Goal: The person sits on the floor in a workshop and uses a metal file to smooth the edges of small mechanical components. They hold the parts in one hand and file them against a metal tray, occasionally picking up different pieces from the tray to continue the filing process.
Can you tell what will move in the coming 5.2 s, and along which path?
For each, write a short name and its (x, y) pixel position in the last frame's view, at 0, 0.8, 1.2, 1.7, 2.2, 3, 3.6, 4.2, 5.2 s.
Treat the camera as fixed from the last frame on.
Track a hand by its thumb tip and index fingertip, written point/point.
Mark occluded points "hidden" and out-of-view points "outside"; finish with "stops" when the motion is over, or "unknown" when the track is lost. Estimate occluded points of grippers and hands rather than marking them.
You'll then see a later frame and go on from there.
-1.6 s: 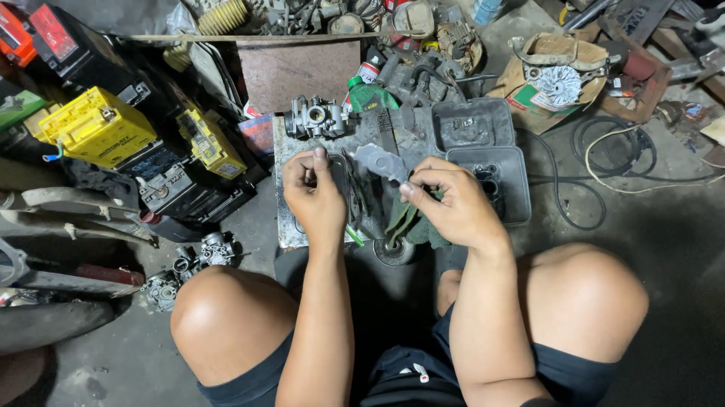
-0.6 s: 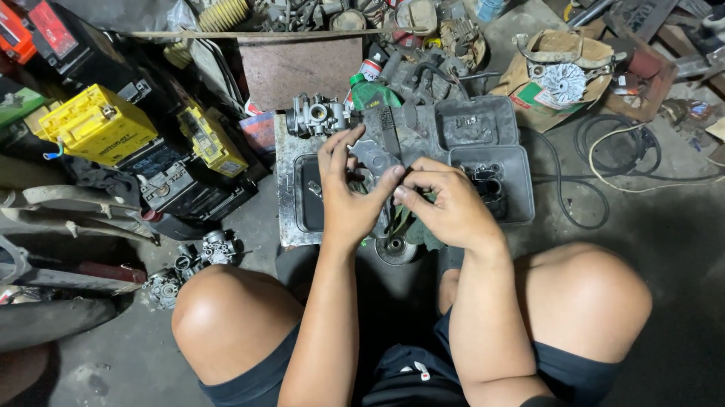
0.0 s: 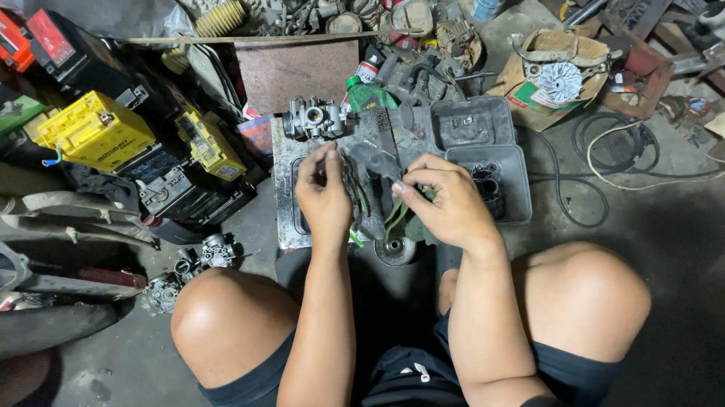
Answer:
grey brake pad: (375, 161) (368, 144) (368, 135) (405, 164) (409, 155) (374, 141) (337, 128) (338, 129) (351, 136)
dark green cloth glove: (412, 222) (403, 192) (429, 185) (454, 189) (434, 191) (441, 167) (422, 184) (407, 190) (420, 204)
left hand: (332, 154)/(339, 150) (373, 162)/(372, 146) (354, 159)/(364, 141) (377, 172)/(391, 165) (384, 176)/(395, 160) (353, 164)/(359, 151) (322, 157)/(324, 143) (322, 158)/(326, 143) (330, 161)/(335, 147)
right hand: (401, 187)/(402, 198) (385, 182)/(392, 173) (474, 132)/(450, 143) (454, 150)/(426, 145) (430, 165)/(430, 133) (478, 146)/(471, 116) (426, 179)/(411, 167) (411, 193)/(406, 176) (393, 184)/(407, 172)

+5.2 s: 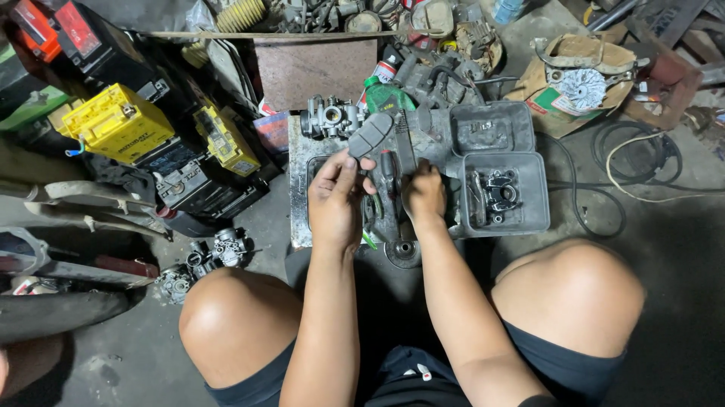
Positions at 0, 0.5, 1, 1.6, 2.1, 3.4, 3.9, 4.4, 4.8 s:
grey brake pad: (370, 135) (370, 142) (374, 148) (369, 124) (372, 122) (350, 119) (351, 126) (352, 116) (359, 125)
flat metal file: (407, 155) (405, 141) (448, 105) (498, 190) (484, 215) (315, 162) (304, 119) hidden (337, 74)
left hand: (349, 159)/(353, 145) (349, 165)/(356, 152) (352, 165)/(359, 155) (349, 140)/(355, 129) (350, 141)/(354, 127) (327, 145)/(327, 129) (336, 145)/(337, 128) (328, 141)/(331, 127) (333, 144)/(337, 131)
right hand: (407, 183)/(422, 172) (412, 183)/(416, 174) (427, 129)/(430, 126) (425, 151)/(414, 134) (423, 153)/(416, 143) (386, 168)/(378, 157) (399, 158)/(395, 146) (395, 161)/(387, 148) (428, 147)/(413, 133)

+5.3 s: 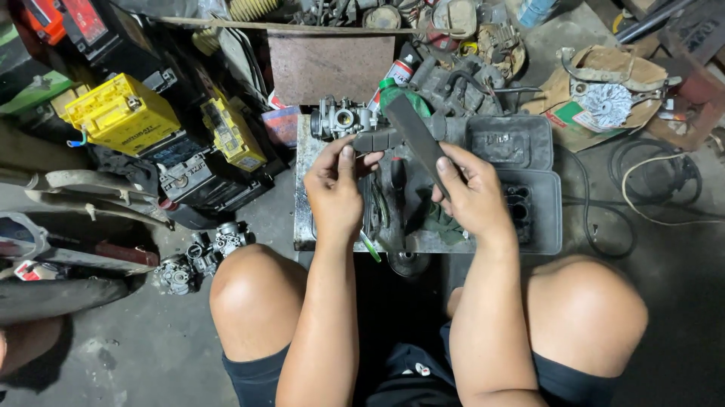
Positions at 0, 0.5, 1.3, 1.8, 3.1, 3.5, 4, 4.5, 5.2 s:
grey brake pad: (377, 140) (375, 152) (385, 166) (387, 167) (370, 161) (375, 154) (365, 140) stops
flat metal file: (420, 141) (415, 153) (407, 159) (408, 156) (416, 176) (408, 163) (410, 162) (411, 156) (414, 155)
left hand: (343, 150)/(356, 136) (339, 145)/(357, 153) (354, 141)/(371, 150) (357, 141)/(374, 151) (333, 140)/(353, 154) (347, 140)/(366, 147) (335, 138)/(351, 131) (334, 140)/(350, 134) (333, 142)/(350, 137)
right hand: (444, 162)/(431, 147) (443, 172)/(426, 158) (435, 173)/(419, 161) (438, 171)/(419, 160) (446, 187)/(430, 176) (436, 179)/(418, 173) (437, 177)/(427, 170) (439, 172)/(425, 173) (441, 171)/(427, 171)

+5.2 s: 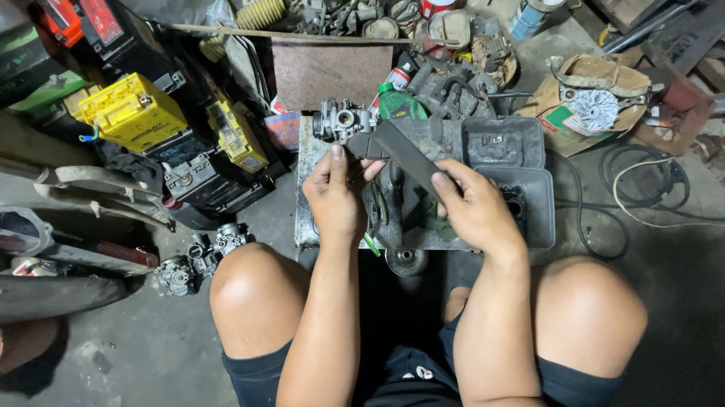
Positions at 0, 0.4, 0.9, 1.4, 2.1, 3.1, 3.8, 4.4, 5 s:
grey brake pad: (367, 145) (372, 148) (373, 166) (370, 151) (368, 151) (390, 182) (383, 180) (389, 181) (392, 184)
flat metal file: (412, 161) (414, 163) (399, 173) (416, 165) (412, 173) (412, 176) (417, 183) (410, 175) (409, 172)
left hand: (335, 147)/(351, 143) (339, 147)/(355, 141) (346, 147)/(364, 145) (335, 150)/(354, 148) (340, 149)/(358, 147) (363, 153)/(378, 175) (354, 154)/(372, 168) (362, 152)/(374, 177) (364, 152)/(376, 176)
right hand: (439, 176)/(425, 176) (440, 178)/(425, 177) (429, 186)/(415, 184) (441, 181)/(429, 177) (438, 185)/(425, 187) (440, 187)/(421, 192) (443, 190)/(424, 190) (437, 183)/(417, 184) (437, 183)/(418, 187)

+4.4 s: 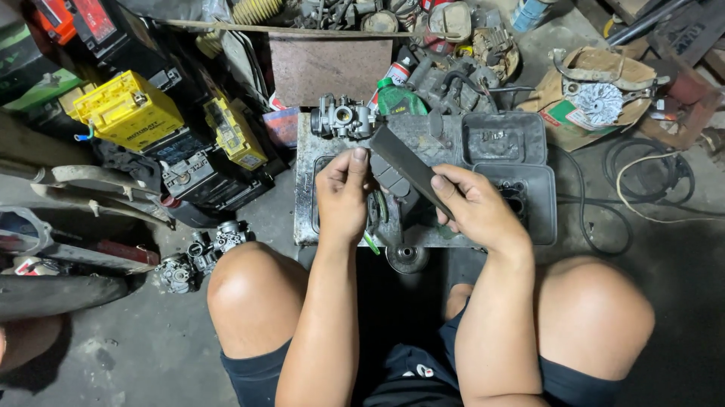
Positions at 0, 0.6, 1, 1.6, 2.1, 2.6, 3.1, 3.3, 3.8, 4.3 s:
grey brake pad: (390, 176) (393, 179) (384, 175) (377, 167) (387, 156) (378, 152) (378, 149) (381, 152) (382, 158) (384, 163)
flat metal file: (411, 170) (411, 167) (413, 175) (420, 179) (412, 189) (408, 186) (415, 170) stops
left hand: (362, 147)/(374, 172) (365, 147)/(377, 171) (356, 142)/(371, 170) (346, 145)/(366, 157) (343, 150)/(359, 159) (336, 145)/(355, 153) (353, 142)/(373, 152) (360, 141)/(378, 153) (363, 143)/(381, 156) (357, 145)/(375, 158)
right hand: (439, 178)/(419, 179) (439, 178)/(420, 182) (442, 183)/(423, 189) (448, 190)/(433, 188) (439, 202)/(430, 194) (439, 192)/(428, 190) (446, 179)/(434, 177) (448, 180)/(436, 177) (442, 180)/(431, 180) (449, 182)/(436, 185)

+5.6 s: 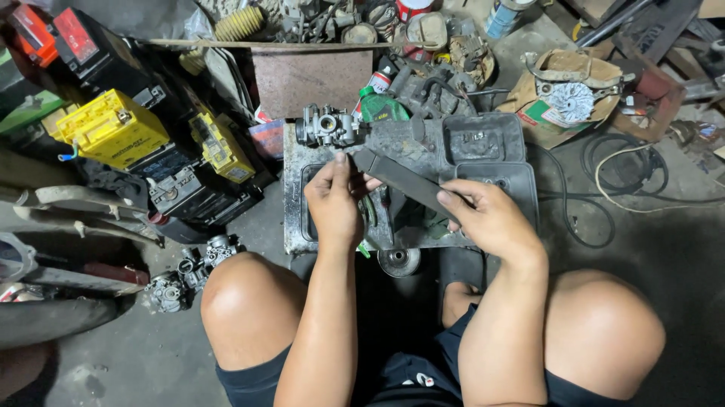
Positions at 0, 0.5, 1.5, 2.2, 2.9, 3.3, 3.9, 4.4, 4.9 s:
grey brake pad: (369, 162) (382, 166) (382, 161) (396, 167) (413, 167) (418, 196) (381, 172) (374, 171) (372, 172)
flat metal file: (412, 184) (414, 182) (420, 185) (442, 149) (479, 127) (455, 134) (416, 146) (399, 162) (396, 162)
left hand: (339, 154)/(357, 161) (359, 151)/(377, 155) (355, 149)/(371, 157) (360, 154)/(378, 151) (370, 162)/(385, 166) (403, 190)/(407, 192) (371, 166)/(372, 161) (363, 162)/(361, 160) (362, 164)/(360, 161)
right hand: (446, 195)/(433, 196) (443, 192)/(433, 198) (449, 193)/(437, 195) (424, 194)/(434, 179) (445, 164)/(443, 161) (436, 173)/(435, 171) (423, 171)/(426, 156) (403, 186)/(404, 171) (398, 188)/(401, 171)

